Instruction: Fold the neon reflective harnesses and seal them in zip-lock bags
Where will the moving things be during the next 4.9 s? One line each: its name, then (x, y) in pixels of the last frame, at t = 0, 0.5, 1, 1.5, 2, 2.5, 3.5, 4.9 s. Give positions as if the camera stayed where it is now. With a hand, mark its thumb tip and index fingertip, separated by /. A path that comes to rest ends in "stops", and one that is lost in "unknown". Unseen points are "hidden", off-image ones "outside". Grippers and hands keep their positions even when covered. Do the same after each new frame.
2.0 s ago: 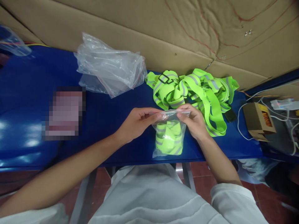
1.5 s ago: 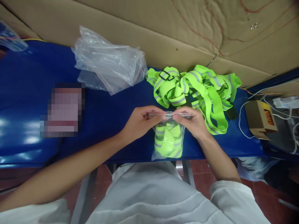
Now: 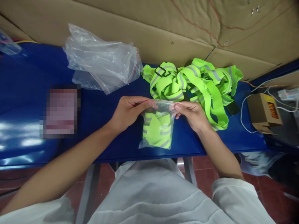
zip-lock bag with folded neon harness: (158, 126) (145, 115) (144, 124) stops
neon reflective harness with black buckle: (206, 93) (206, 93) (206, 93) (206, 97) (219, 81) (180, 103) (183, 113) (197, 93)
left hand: (155, 102)/(156, 104) (136, 84)/(142, 87) (132, 83)/(122, 67) (155, 101)/(155, 90) (204, 100)/(199, 72) (177, 73)/(178, 77) (187, 95)/(190, 94) (184, 77)/(204, 60)
right hand: (174, 107)/(171, 106) (187, 96)/(180, 101) (177, 103)/(172, 109) (181, 99)/(180, 94) unknown

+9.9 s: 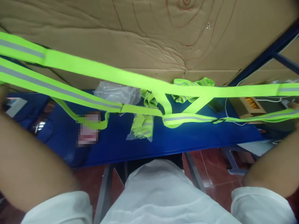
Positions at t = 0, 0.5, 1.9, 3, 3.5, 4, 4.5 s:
neon reflective harness with black buckle: hidden (168, 112) (160, 86) (163, 86) (165, 81) (163, 88) (155, 87)

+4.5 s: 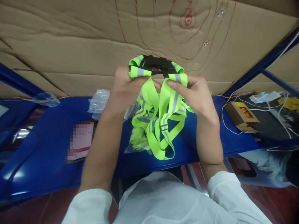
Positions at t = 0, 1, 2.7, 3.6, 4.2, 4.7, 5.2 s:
neon reflective harness with black buckle: (160, 100) (164, 106) (166, 98) (174, 91) (194, 78) (203, 73) (199, 77)
left hand: (160, 74)/(160, 70) (173, 99)/(172, 88) (175, 106)/(174, 107) (179, 108)/(180, 103) (179, 102)/(179, 97) (183, 99)/(181, 94) (184, 111)/(170, 112)
right hand: (166, 80)/(168, 83) (169, 82)/(173, 85) (178, 65)/(174, 80) (184, 57)/(180, 75) (226, 39)/(206, 65) (230, 43)/(210, 52) (225, 45)/(207, 54)

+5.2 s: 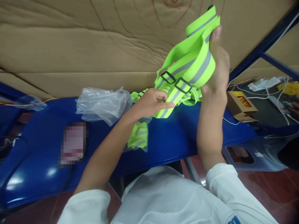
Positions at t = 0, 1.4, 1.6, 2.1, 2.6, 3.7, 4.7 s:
neon reflective harness with black buckle: (189, 65) (174, 75) (169, 85) (149, 96) (149, 98) (163, 82) (153, 89)
left hand: (176, 105)/(161, 107) (183, 112)/(180, 102) (180, 111)/(180, 107) (166, 105)/(165, 104) (164, 109)/(166, 108) (168, 110)/(171, 97) (160, 104)/(161, 99)
right hand: (218, 23)/(198, 36) (174, 47)/(175, 62) (171, 52)/(175, 69) (151, 94)/(142, 67) (147, 102)/(144, 74) (163, 50)/(170, 63) (160, 59)/(156, 64)

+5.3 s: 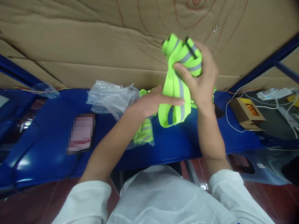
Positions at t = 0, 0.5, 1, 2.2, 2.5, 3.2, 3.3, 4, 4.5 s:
neon reflective harness with black buckle: (178, 76) (189, 65) (198, 54) (167, 78) (161, 71) (163, 70) (163, 73) (165, 56) (189, 45)
left hand: (188, 103)/(189, 93) (195, 103)/(193, 93) (182, 102)/(180, 100) (175, 101)/(171, 101) (172, 98)/(169, 92) (166, 87)/(163, 76) (169, 91)/(167, 66) (181, 78)/(161, 54) (134, 91)/(129, 85)
right hand: (176, 66)/(182, 42) (186, 64)/(197, 32) (192, 58)/(204, 32) (190, 56)/(173, 65) (156, 85)/(164, 72) (178, 52)/(160, 64) (178, 53)/(157, 67) (171, 64)/(156, 59) (185, 56)/(185, 47)

